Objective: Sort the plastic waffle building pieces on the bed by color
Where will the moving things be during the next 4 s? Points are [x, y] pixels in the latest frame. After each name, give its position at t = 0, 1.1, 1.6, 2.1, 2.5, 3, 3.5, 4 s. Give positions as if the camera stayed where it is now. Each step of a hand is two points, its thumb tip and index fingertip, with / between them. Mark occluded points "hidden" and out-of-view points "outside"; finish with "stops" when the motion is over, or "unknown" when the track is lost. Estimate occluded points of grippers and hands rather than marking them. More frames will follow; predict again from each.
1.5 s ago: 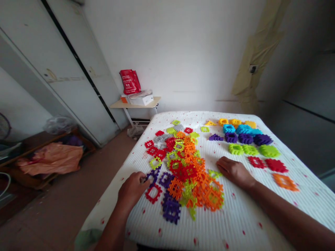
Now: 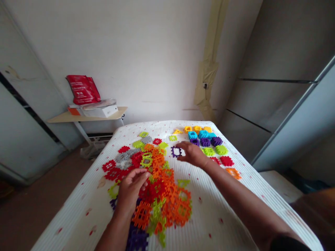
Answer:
purple square frame piece: [176, 151] [194, 141] hidden hidden hidden hidden hidden hidden
purple square piece with hole: [130, 208] [130, 208] [130, 208] [130, 208] [134, 192] [157, 170] [154, 174] [191, 138]
orange square window piece: [142, 215] [142, 215] [142, 215] [142, 215] [141, 225] [144, 243] stops
left hand: [149, 173]/[146, 172] [145, 173]/[143, 173] [119, 200]/[120, 200] [126, 205]/[125, 211] [130, 190]/[128, 189] [154, 171]/[150, 170] [155, 173]/[151, 173] [150, 171]/[147, 169]
right hand: [179, 158]/[176, 148] [197, 145]/[193, 139] [191, 154]/[188, 149] [188, 172]/[189, 175] [188, 170]/[189, 174] [184, 168]/[182, 164] [158, 180]/[154, 167] [191, 143]/[189, 137]

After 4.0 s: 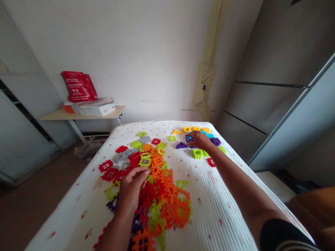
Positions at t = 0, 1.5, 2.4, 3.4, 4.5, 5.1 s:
purple square waffle piece: [134, 250] [134, 250] [142, 211] [143, 201] [150, 207] [149, 193]
orange square window piece: [143, 243] [143, 243] hidden [149, 189] [156, 199] [156, 199]
left hand: [149, 172]/[146, 170] [128, 204]/[128, 203] [141, 206]/[146, 193] [136, 203]/[142, 196] [148, 206]/[146, 204] [137, 198]/[139, 199]
right hand: [190, 143]/[188, 137] [194, 156]/[193, 152] [178, 223]/[168, 199] [167, 188]/[161, 177] [167, 186]/[164, 182] [168, 192]/[163, 187]

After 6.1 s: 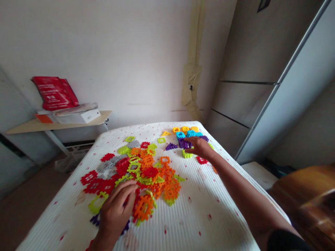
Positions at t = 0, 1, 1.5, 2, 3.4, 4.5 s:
purple square window piece: [120, 227] [120, 227] [120, 227] [119, 218] [164, 179] [191, 140]
left hand: [134, 191]/[138, 188] [131, 190]/[134, 187] [108, 223]/[110, 220] [116, 231]/[117, 221] [149, 184]/[139, 168] [138, 183]/[131, 171]
right hand: [186, 152]/[184, 143] [194, 143]/[190, 138] [190, 145]/[188, 141] [180, 175]/[182, 177] [167, 183]/[160, 170] [193, 144]/[191, 139]

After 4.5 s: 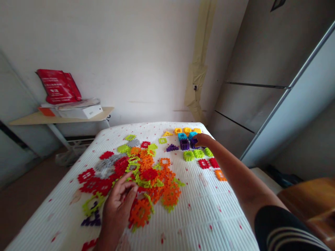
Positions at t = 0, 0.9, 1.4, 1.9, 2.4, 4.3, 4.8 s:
purple square window piece: hidden [113, 214] [109, 212] [145, 188] [163, 176] hidden hidden
purple triangle piece: [93, 219] [93, 219] [93, 219] [93, 219] [93, 219] [97, 216] [98, 214]
left hand: [136, 186]/[129, 173] [116, 219]/[110, 210] [107, 215]/[111, 212] [136, 194]/[142, 196] [141, 193]/[148, 187] [96, 215]/[89, 223] [101, 212]/[94, 216]
right hand: [196, 146]/[193, 141] [180, 184]/[179, 184] [178, 183]/[177, 185] [157, 199]/[154, 178] [166, 184]/[160, 171] unknown

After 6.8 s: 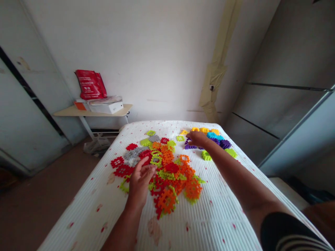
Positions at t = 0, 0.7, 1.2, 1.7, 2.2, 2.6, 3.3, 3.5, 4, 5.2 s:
purple triangle piece: [189, 142] [189, 144] [189, 145] [189, 142] [170, 158] [164, 166] [190, 142] [189, 144] [188, 145] hidden
left hand: [155, 166]/[148, 157] [155, 167]/[148, 158] [155, 167]/[149, 159] [155, 167]/[148, 159] [157, 168]/[154, 160] [158, 169]/[149, 157] [157, 168]/[148, 157] [157, 168]/[148, 157] [158, 168]/[149, 157] [168, 176]/[175, 168]
right hand: [191, 143]/[188, 139] [191, 146]/[189, 142] [191, 145]/[189, 142] [190, 142]/[187, 139] [175, 160]/[173, 155] [168, 174]/[162, 159] [191, 143]/[189, 139] [192, 145]/[190, 141] [191, 146]/[189, 141] [193, 173]/[192, 174]

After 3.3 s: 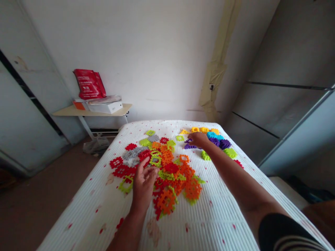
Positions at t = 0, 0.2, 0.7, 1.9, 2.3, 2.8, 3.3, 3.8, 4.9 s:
red square waffle piece: [171, 168] [171, 168] [171, 168] [171, 168] [169, 169] [173, 171] [184, 185] [188, 186] [223, 163]
left hand: [156, 168]/[147, 158] [156, 169]/[147, 157] [157, 169]/[148, 158] [167, 176]/[174, 168] [168, 176]/[170, 173] [172, 171]/[168, 164] [185, 179]/[174, 164] [188, 180]/[175, 166] [168, 172]/[163, 164]
right hand: [190, 143]/[189, 139] [191, 145]/[189, 141] [190, 146]/[188, 141] [193, 173]/[192, 174] [191, 173]/[191, 174] [193, 173]/[191, 171] [187, 195]/[182, 176] [188, 195]/[183, 177] [224, 166]/[221, 162]

